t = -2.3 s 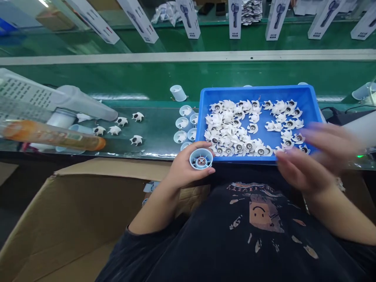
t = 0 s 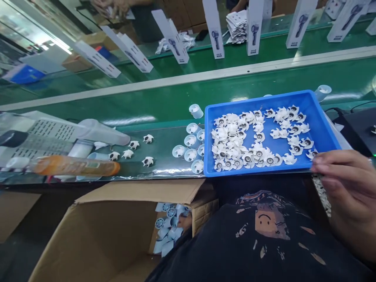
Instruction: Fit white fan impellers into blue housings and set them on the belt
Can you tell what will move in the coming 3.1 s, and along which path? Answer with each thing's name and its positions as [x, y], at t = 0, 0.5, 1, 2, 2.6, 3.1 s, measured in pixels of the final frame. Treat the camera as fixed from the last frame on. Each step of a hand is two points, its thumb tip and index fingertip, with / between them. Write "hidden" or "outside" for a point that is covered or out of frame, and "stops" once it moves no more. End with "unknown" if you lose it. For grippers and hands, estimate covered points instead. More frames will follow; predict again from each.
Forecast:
light blue fan housing: hidden [94, 205] [280, 183] [191, 172] [193, 175] [210, 167]
white electric screwdriver: hidden hidden [375, 119] [370, 143] stops

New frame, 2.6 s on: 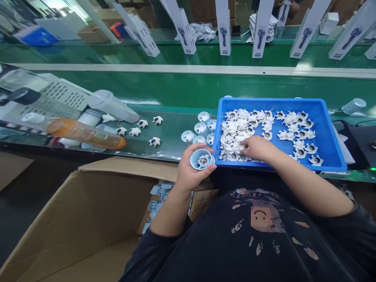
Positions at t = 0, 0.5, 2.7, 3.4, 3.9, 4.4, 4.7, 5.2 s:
light blue fan housing: [201, 160] [217, 156] hidden hidden hidden hidden hidden hidden
light blue fan housing: hidden hidden hidden hidden [143, 199] [261, 178] [303, 186] [304, 187]
white electric screwdriver: [370, 153] [370, 153] hidden hidden hidden [373, 146] outside outside
left hand: [216, 165]/[204, 146] [223, 164]/[215, 143] unknown

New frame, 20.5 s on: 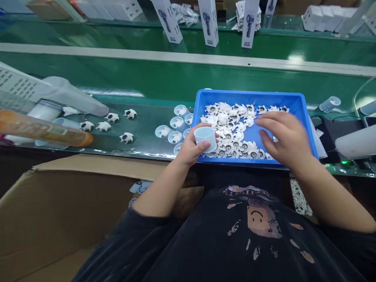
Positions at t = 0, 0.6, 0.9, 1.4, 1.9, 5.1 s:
light blue fan housing: [205, 139] [211, 142] [222, 147] [228, 158] [227, 157] hidden
white fan impeller: hidden hidden [245, 139] [234, 149] [234, 147] hidden
left hand: [211, 144]/[208, 127] [220, 155]/[214, 130] [229, 160]/[227, 138] [234, 161]/[235, 146] [234, 161]/[234, 142] [264, 197]/[269, 164]
right hand: [251, 128]/[245, 125] [244, 127]/[245, 124] [245, 135]/[241, 133] [232, 156]/[229, 155] [232, 155]/[228, 154] unknown

